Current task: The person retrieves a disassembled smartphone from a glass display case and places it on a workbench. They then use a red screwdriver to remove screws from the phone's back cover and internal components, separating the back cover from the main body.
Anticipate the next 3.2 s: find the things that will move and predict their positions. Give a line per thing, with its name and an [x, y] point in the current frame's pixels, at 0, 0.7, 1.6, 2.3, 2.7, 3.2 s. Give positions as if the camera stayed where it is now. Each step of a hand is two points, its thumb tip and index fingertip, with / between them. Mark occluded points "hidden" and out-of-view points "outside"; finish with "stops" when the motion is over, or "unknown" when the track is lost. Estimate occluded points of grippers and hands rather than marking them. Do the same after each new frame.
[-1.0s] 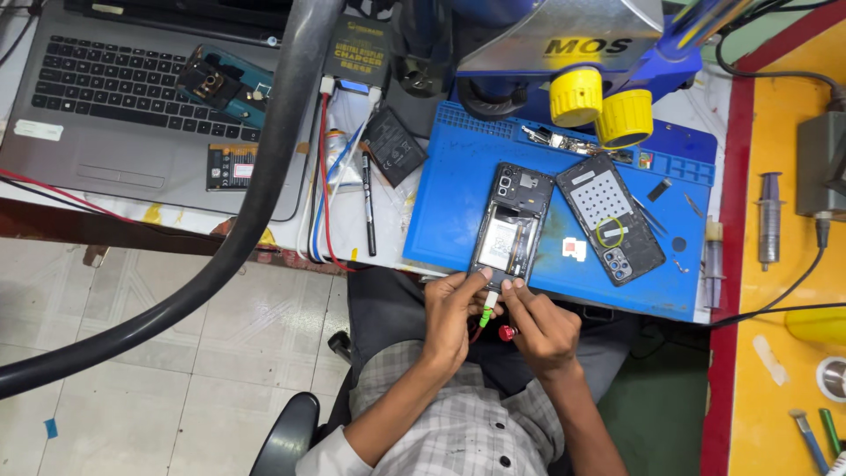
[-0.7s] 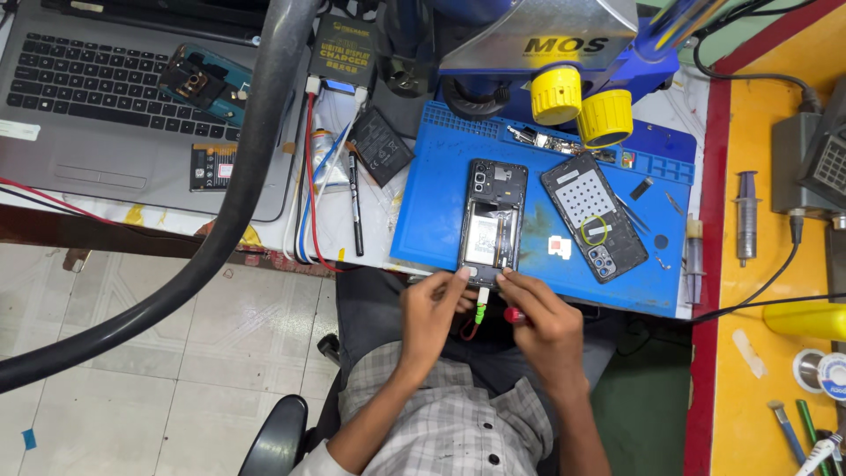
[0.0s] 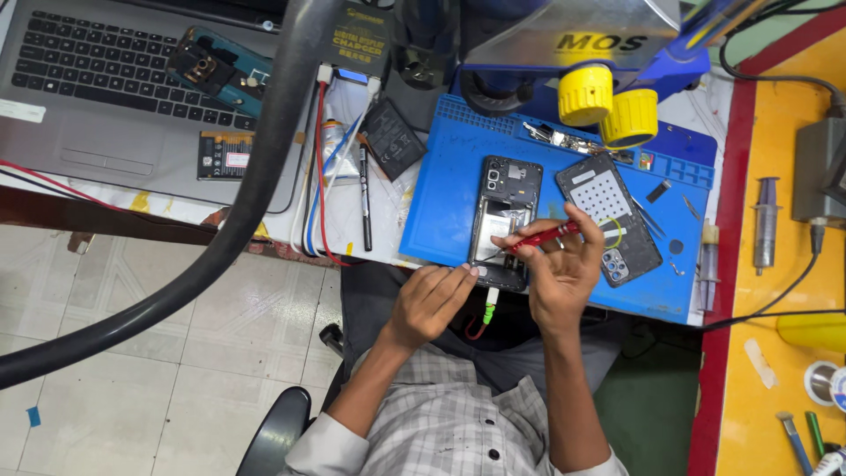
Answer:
red screwdriver: [535, 239] [507, 253] [521, 268] [496, 259] stops
right hand: [523, 246]/[568, 206] [500, 259]/[514, 232] [474, 264]/[473, 241] [483, 256]/[489, 236] [484, 259]/[487, 238] [479, 264]/[486, 243]

